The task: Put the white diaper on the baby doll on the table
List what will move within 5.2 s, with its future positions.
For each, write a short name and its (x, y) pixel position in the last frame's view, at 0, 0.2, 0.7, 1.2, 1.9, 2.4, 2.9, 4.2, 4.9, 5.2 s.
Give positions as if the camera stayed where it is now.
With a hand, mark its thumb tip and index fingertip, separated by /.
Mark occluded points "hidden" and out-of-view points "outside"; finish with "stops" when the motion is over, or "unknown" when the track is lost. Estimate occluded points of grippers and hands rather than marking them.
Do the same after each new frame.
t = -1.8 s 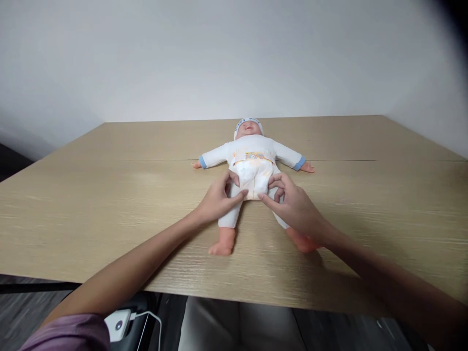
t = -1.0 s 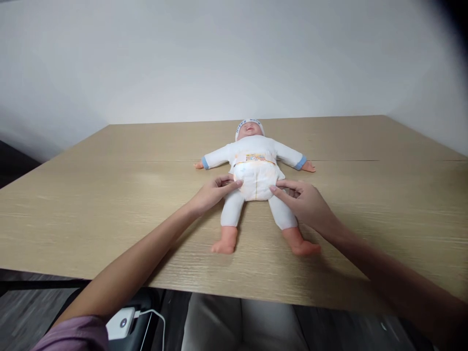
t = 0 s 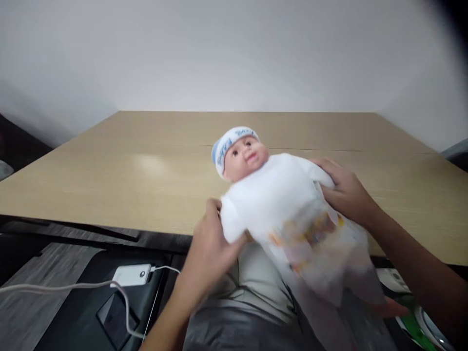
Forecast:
baby doll in white outfit: (296, 219) (309, 342) (259, 342) (253, 350) (254, 342) stops
white diaper: (322, 255) outside outside stops
black smartphone: (117, 320) (117, 320) (117, 320) (117, 320) (115, 324) (115, 319) (116, 319) (128, 303) stops
left hand: (245, 230)/(227, 213) outside/(229, 333) outside (100, 344)/(102, 350) (120, 320)/(107, 333) (112, 314)/(109, 316) (116, 321)/(103, 322) (125, 308)/(118, 304) (135, 315)/(117, 306) (134, 315)/(116, 308)
right hand: (311, 182)/(299, 169) (315, 276)/(297, 250) (274, 297)/(264, 285) (258, 322)/(256, 324) (263, 310)/(259, 311) (265, 303)/(260, 305) (266, 300)/(261, 304) stops

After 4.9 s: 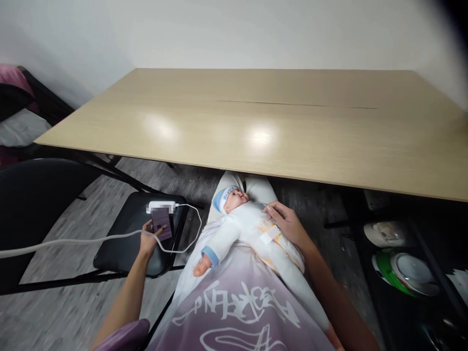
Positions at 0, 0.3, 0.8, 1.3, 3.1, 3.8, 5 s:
white diaper: (282, 246) (282, 246) (282, 246) (283, 241) (283, 245) (297, 251) (310, 275)
left hand: (168, 228)/(154, 221) (167, 227)/(154, 222) (164, 225)/(155, 221) (157, 222)/(154, 223) unknown
right hand: (268, 208)/(264, 213) (268, 207)/(264, 213) (269, 207)/(265, 212) (282, 222)/(279, 220) (266, 228)/(278, 239) (290, 229)/(293, 243) (307, 244)/(306, 265)

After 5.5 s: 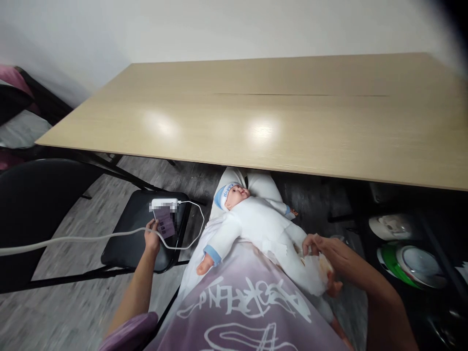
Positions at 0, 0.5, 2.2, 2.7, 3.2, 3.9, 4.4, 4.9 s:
white diaper: (314, 270) (314, 270) (314, 270) (315, 269) (315, 269) (316, 270) (317, 270) (323, 286)
black smartphone: (165, 221) (164, 222) (166, 226) (167, 226) (163, 228) (157, 231) stops
left hand: (159, 221)/(158, 220) (159, 220)/(158, 220) (171, 230)/(162, 226) (166, 226)/(162, 227) unknown
right hand: (311, 238)/(308, 257) (309, 238)/(306, 255) (307, 235)/(301, 251) (305, 236)/(300, 251) (306, 236)/(301, 251) (306, 235)/(301, 251) (305, 234)/(301, 250) (307, 259)/(308, 270)

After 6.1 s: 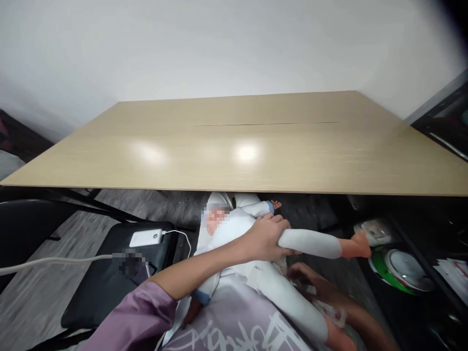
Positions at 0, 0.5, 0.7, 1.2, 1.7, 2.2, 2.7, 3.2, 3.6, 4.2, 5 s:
baby doll in white outfit: (247, 244) (236, 247) (237, 249) (239, 254) (244, 256) (259, 255) (259, 203) (249, 159) (243, 131) (242, 116) (240, 115)
white diaper: (314, 297) (288, 269) (278, 259) (254, 235) stops
left hand: (300, 255)/(289, 236) (286, 254)/(279, 235) (287, 267)/(285, 244) (287, 289)/(289, 263) (215, 266)/(216, 254) (211, 255)/(199, 230) (223, 189)/(220, 168) (215, 152)/(209, 146) (216, 127)/(209, 122) (213, 121)/(209, 114) (248, 244)/(239, 250)

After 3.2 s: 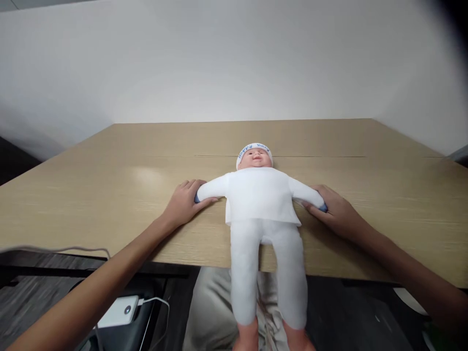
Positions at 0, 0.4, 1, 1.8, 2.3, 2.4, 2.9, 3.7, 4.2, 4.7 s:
baby doll in white outfit: (262, 210) (251, 164) (249, 146) stops
left hand: (216, 200)/(208, 188) (218, 160)/(209, 154) (214, 151)/(209, 143) outside unknown
right hand: (305, 202)/(305, 196) (285, 164)/(285, 158) (280, 150)/(283, 139) (317, 335)/(311, 324) outside outside outside/(296, 345) outside/(283, 346) outside/(284, 345) (309, 337)/(307, 334)

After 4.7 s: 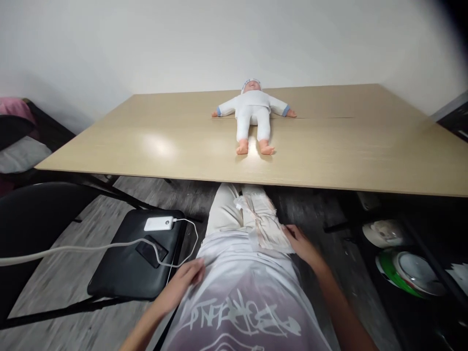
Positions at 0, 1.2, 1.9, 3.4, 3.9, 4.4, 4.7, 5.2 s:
baby doll in white outfit: (252, 108) (252, 108) (252, 108) (251, 96) (252, 96) (252, 104) stops
white diaper: (263, 224) (258, 184) (255, 165) hidden (252, 131) stops
left hand: (203, 259)/(199, 277) (254, 188)/(249, 190) (235, 158)/(239, 158) (267, 81)/(271, 75) (267, 96)/(271, 90) (241, 129)/(246, 122) (233, 143)/(245, 131) (229, 141)/(245, 132)
right hand: (283, 227)/(284, 230) (271, 195)/(272, 196) (250, 173)/(245, 157) unknown

